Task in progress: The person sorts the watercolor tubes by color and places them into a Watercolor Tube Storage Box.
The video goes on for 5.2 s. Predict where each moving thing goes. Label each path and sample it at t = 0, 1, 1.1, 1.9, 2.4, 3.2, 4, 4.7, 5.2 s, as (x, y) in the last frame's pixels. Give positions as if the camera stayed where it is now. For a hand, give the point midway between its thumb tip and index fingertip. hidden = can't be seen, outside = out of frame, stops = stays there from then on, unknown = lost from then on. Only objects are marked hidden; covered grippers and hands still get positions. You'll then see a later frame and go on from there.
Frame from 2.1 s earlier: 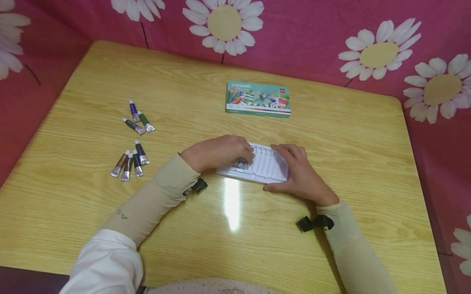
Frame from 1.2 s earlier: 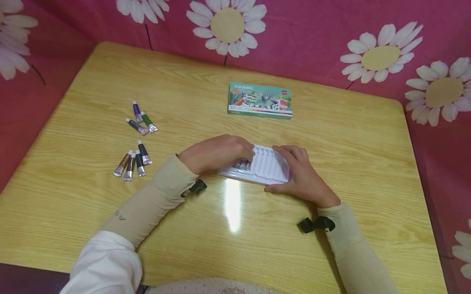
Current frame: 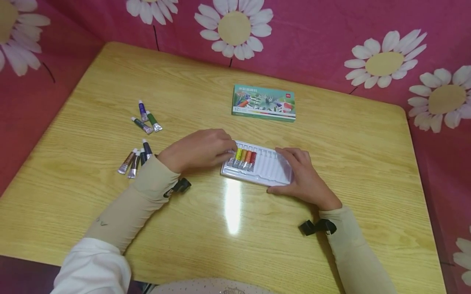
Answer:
purple paint tube: (142, 111) (142, 111) (142, 111) (142, 111) (142, 111) (145, 110) (148, 109) (158, 111) (170, 113)
left hand: (237, 154) (212, 142) (208, 138) (178, 115) (148, 95) (153, 105) (158, 107) (169, 112) (179, 113)

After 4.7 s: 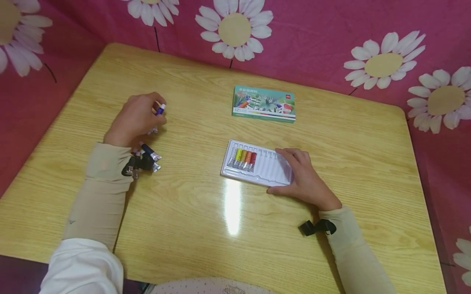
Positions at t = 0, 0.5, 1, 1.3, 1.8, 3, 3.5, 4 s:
purple paint tube: (159, 112) (170, 113) (188, 121) (197, 124) (212, 129) (242, 139) (252, 144) (260, 151)
left hand: (170, 113) (180, 114) (197, 117) (206, 120) (221, 126) (250, 138) (260, 142) (267, 149)

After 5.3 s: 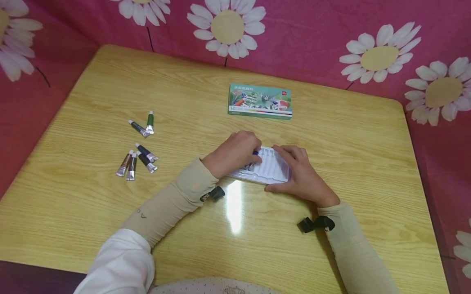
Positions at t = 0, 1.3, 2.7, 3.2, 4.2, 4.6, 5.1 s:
left hand: (261, 159) (261, 156) (220, 130) (197, 119) (176, 109) (168, 107) (157, 106)

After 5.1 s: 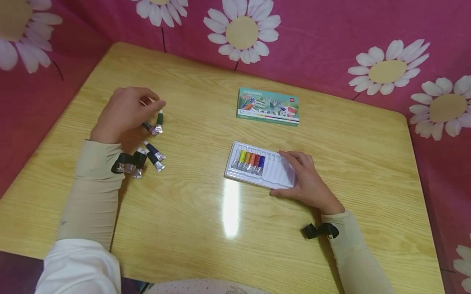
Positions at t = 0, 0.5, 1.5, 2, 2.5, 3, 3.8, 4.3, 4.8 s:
left hand: (169, 105) (159, 107) (160, 117) (159, 122) (157, 123) (151, 120) (152, 131) (159, 143) (168, 143)

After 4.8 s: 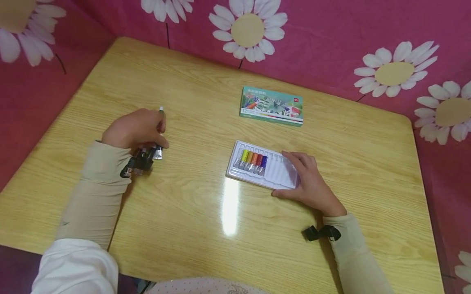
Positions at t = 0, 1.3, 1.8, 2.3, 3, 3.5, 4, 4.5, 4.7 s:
dark blue paint tube: (159, 149) (181, 132) (186, 134) (193, 140) (204, 141) (210, 141) (220, 140) (240, 139) (247, 145)
left hand: (171, 141) (190, 135) (198, 136) (205, 136) (214, 135) (220, 134) (232, 135) (250, 141) (256, 144)

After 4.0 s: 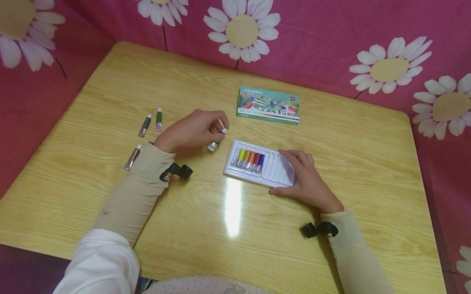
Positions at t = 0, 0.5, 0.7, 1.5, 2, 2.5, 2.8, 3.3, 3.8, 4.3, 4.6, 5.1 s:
dark blue paint tube: (217, 140) (237, 139) (244, 144) (262, 153) (269, 158) (268, 161) (266, 162) stops
left hand: (228, 135) (246, 140) (253, 143) (272, 148) (277, 152) (278, 156) (277, 157) (273, 157) (273, 159) (271, 163) (271, 162) (269, 157)

